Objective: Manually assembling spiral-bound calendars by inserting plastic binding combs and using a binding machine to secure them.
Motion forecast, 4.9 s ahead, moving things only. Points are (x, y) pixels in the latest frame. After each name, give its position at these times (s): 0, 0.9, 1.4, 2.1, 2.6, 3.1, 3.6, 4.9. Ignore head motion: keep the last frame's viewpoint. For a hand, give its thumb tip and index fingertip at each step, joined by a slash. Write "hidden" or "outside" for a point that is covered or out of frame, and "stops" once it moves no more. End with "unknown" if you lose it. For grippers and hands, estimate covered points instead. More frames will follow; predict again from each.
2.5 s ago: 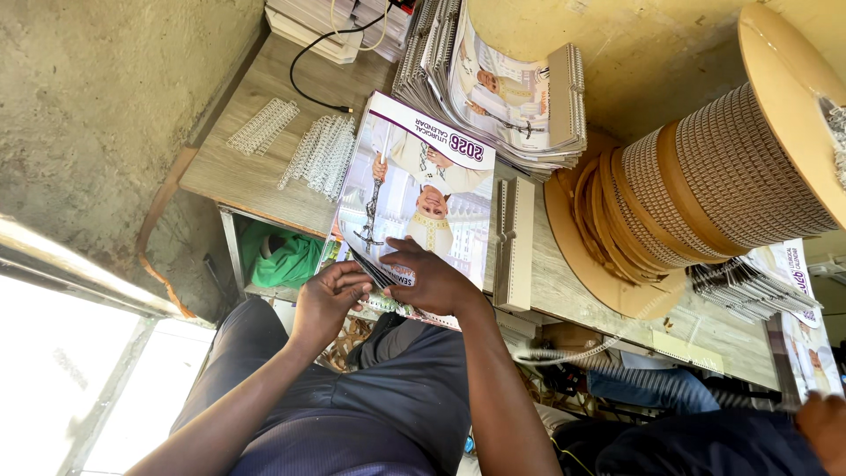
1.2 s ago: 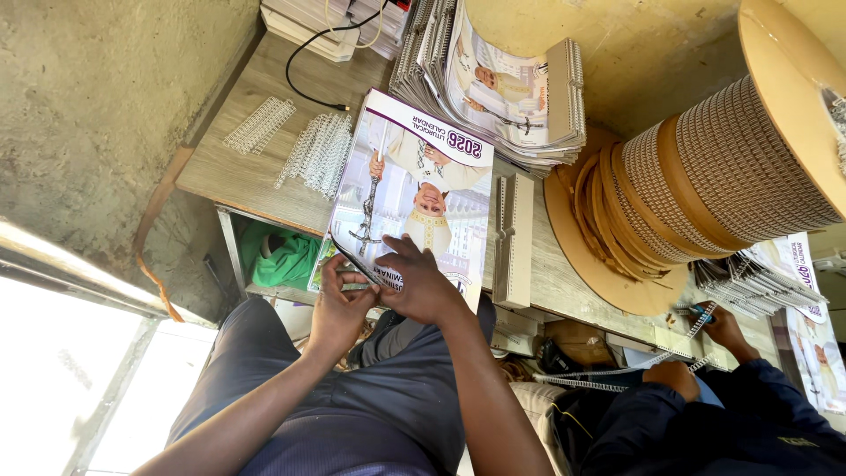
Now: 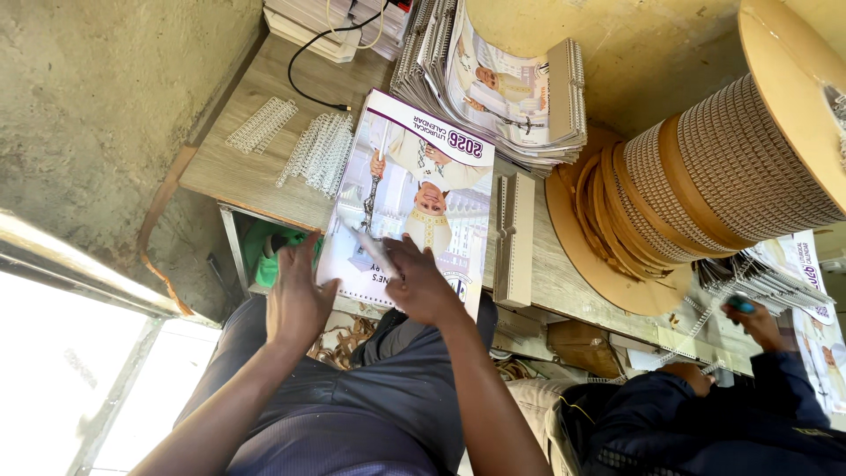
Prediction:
2026 liturgical calendar page set: (414, 205) (406, 253) (491, 120) (499, 127) (472, 138) (440, 200) (416, 226) (414, 222)
left hand: (332, 283)/(313, 235) (342, 240)/(359, 233) (377, 158)/(393, 139) (442, 102)/(420, 96) (388, 153)/(375, 141) (339, 277)/(336, 264) (332, 312)/(336, 327) (353, 323)/(368, 326)
right hand: (394, 280)/(381, 261) (408, 337)/(421, 281) (559, 214)/(557, 203) (572, 190)/(579, 176) (513, 228)/(511, 221) (482, 303)/(476, 287) (472, 302)/(461, 282) (511, 277)/(533, 283)

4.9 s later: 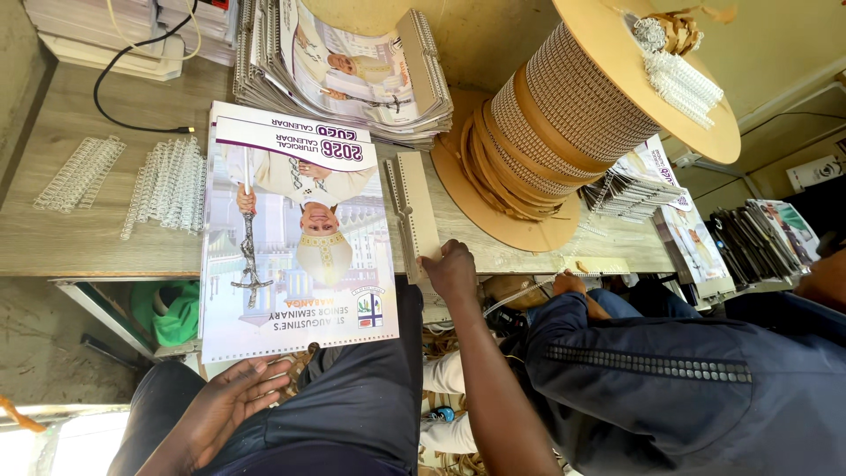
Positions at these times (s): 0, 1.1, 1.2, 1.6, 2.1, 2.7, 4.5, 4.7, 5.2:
punched grey cardboard strip: (419, 212) (300, 332) stops
white binding comb: hidden hidden hidden hidden hidden hidden (138, 279) (258, 390) (232, 356)
left hand: (260, 362)/(281, 358) (265, 356)/(284, 358) (268, 363)/(278, 358) (211, 382)/(190, 360) (212, 372)/(191, 363) (107, 336)/(109, 352) (187, 259)/(200, 255) (253, 406)/(260, 414) (227, 368)/(228, 350)
right hand: (418, 258)/(441, 257) (382, 311)/(377, 304) (378, 317)/(376, 293) (390, 355)/(409, 327) (387, 344)/(396, 339) (421, 340)/(424, 331) (371, 325)/(369, 294) (278, 387)/(271, 388) (247, 357)/(234, 347)

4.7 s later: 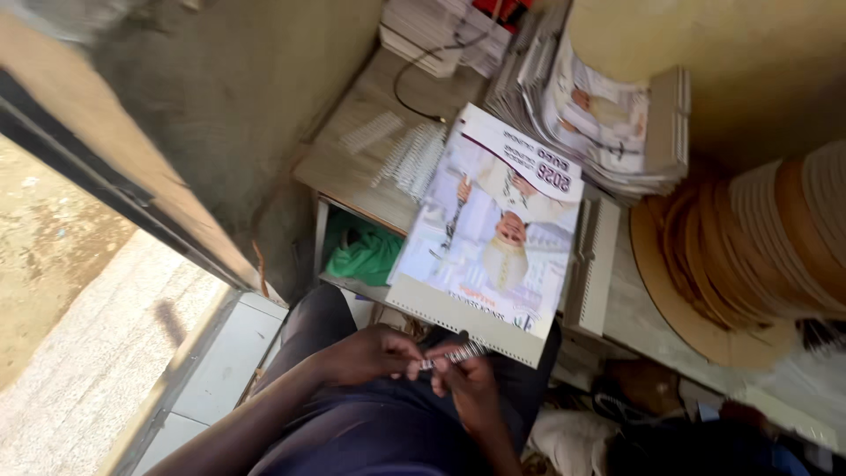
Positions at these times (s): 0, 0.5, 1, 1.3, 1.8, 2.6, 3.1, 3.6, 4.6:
2026 liturgical calendar page set: (492, 238) (492, 238) (496, 236) (498, 234) (499, 238) (506, 239) (506, 239) (506, 239) (509, 231)
white binding comb: (449, 357) (432, 318) (431, 324) (435, 322) (434, 326) (435, 325) (435, 325) (435, 325) (433, 314)
white binding comb: hidden hidden hidden hidden hidden hidden (485, 384) (501, 358) (497, 350)
left hand: (420, 365)/(422, 374) (406, 323)/(407, 309) (406, 316)/(397, 320) (407, 310)/(398, 317) (417, 316)/(410, 317) (357, 188)/(358, 197) (435, 370)/(444, 378) (478, 366)/(476, 357) (483, 343)/(469, 358)
right hand: (438, 360)/(428, 357) (420, 322)/(412, 309) (438, 343)/(432, 341) (448, 338)/(452, 341) (440, 333)/(452, 345) (435, 365)/(418, 355) (477, 376)/(464, 347) (499, 360)/(494, 353) (527, 361)/(524, 358)

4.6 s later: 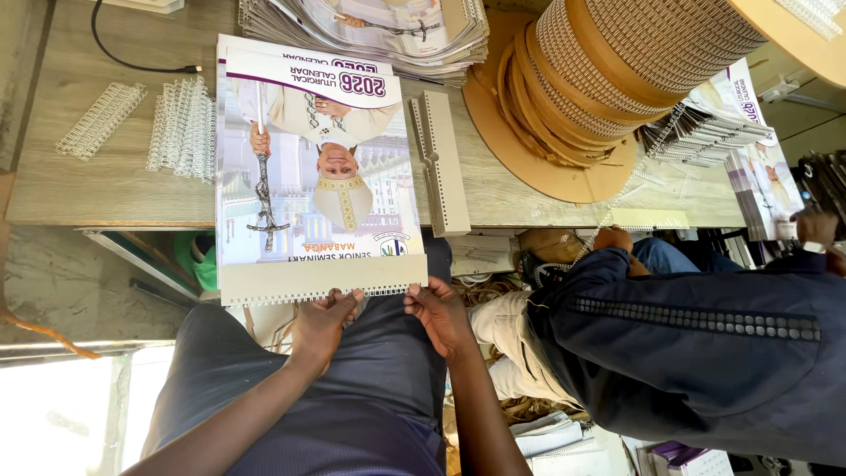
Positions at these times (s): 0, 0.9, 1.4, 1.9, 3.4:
2026 liturgical calendar page set: (317, 172) (314, 196) (285, 226) (267, 216) (355, 8)
punched grey cardboard strip: (324, 279) (307, 292) (233, 317) (111, 239) outside
white binding comb: (270, 300) (241, 309) (153, 319) (59, 224) outside
white binding comb: (379, 291) (362, 308) (300, 355) hidden hidden
left hand: (361, 292)/(355, 313) (287, 295)/(294, 301) (247, 322)/(248, 307) (161, 281)/(146, 286) outside
right hand: (413, 286)/(410, 285) (393, 294)/(400, 310) (387, 288)/(367, 281) (433, 234)/(426, 221) (444, 54)/(446, 28)

